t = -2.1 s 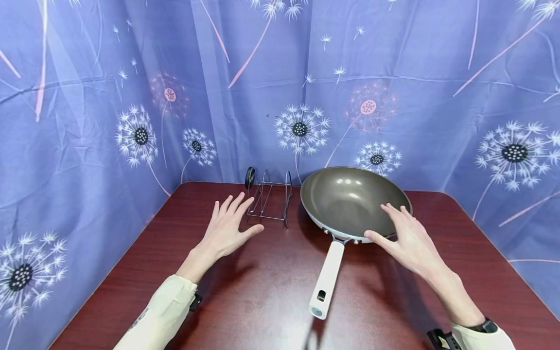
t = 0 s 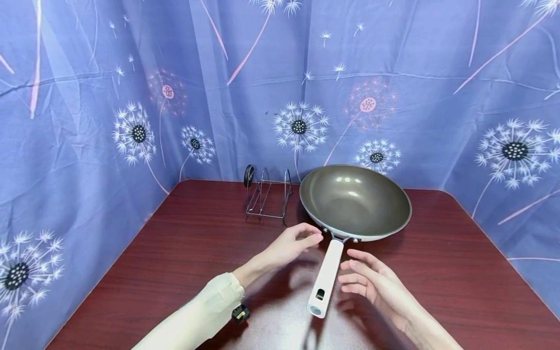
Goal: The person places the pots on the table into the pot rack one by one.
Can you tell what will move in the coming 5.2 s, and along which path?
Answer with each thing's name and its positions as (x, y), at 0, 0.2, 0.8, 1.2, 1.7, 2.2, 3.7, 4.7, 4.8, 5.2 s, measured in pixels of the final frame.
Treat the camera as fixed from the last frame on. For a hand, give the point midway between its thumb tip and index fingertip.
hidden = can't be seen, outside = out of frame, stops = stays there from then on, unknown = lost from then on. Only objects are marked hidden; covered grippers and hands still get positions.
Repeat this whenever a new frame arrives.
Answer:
white wok with dark interior: (352, 205) (352, 205) (352, 205) (352, 205) (352, 206) (353, 206) (352, 205) (352, 205) (353, 203) (352, 189)
left hand: (324, 237) (328, 239) (336, 243) (343, 247) (353, 248) (357, 253) (356, 254) (357, 255) (356, 255) (353, 248)
right hand: (353, 257) (347, 262) (333, 277) (326, 277) (323, 273) (321, 272) (322, 274) (321, 278) (320, 279) (316, 283)

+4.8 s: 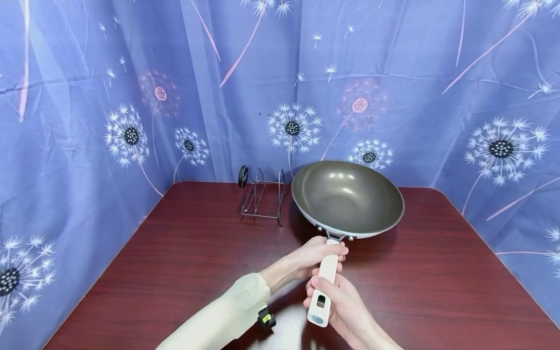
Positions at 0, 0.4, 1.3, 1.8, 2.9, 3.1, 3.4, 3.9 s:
white wok with dark interior: (346, 202) (345, 188) (320, 151) (295, 137) (254, 115) (252, 113) (248, 108) (242, 109)
left hand: (349, 253) (346, 246) (329, 224) (309, 216) (276, 207) (273, 205) (268, 202) (261, 200)
right hand: (314, 278) (310, 281) (293, 283) (276, 279) (249, 273) (246, 274) (243, 275) (235, 270)

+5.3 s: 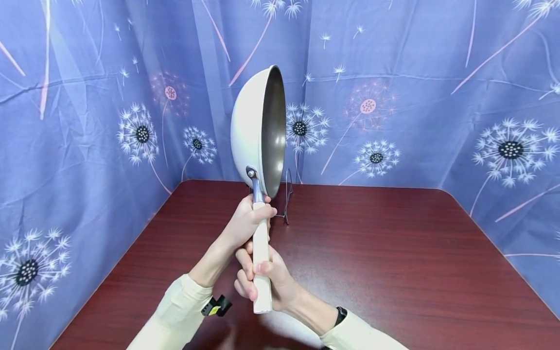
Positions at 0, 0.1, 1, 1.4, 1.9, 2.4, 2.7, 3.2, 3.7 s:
white wok with dark interior: (259, 134) (260, 136) (269, 143) (277, 148) (284, 161) (290, 164) stops
left hand: (275, 209) (275, 209) (284, 214) (289, 218) (293, 225) (297, 224) (298, 222) (298, 226) (295, 227)
right hand: (254, 265) (254, 266) (265, 269) (272, 271) (277, 269) (278, 267) (277, 266) (275, 264) (278, 259)

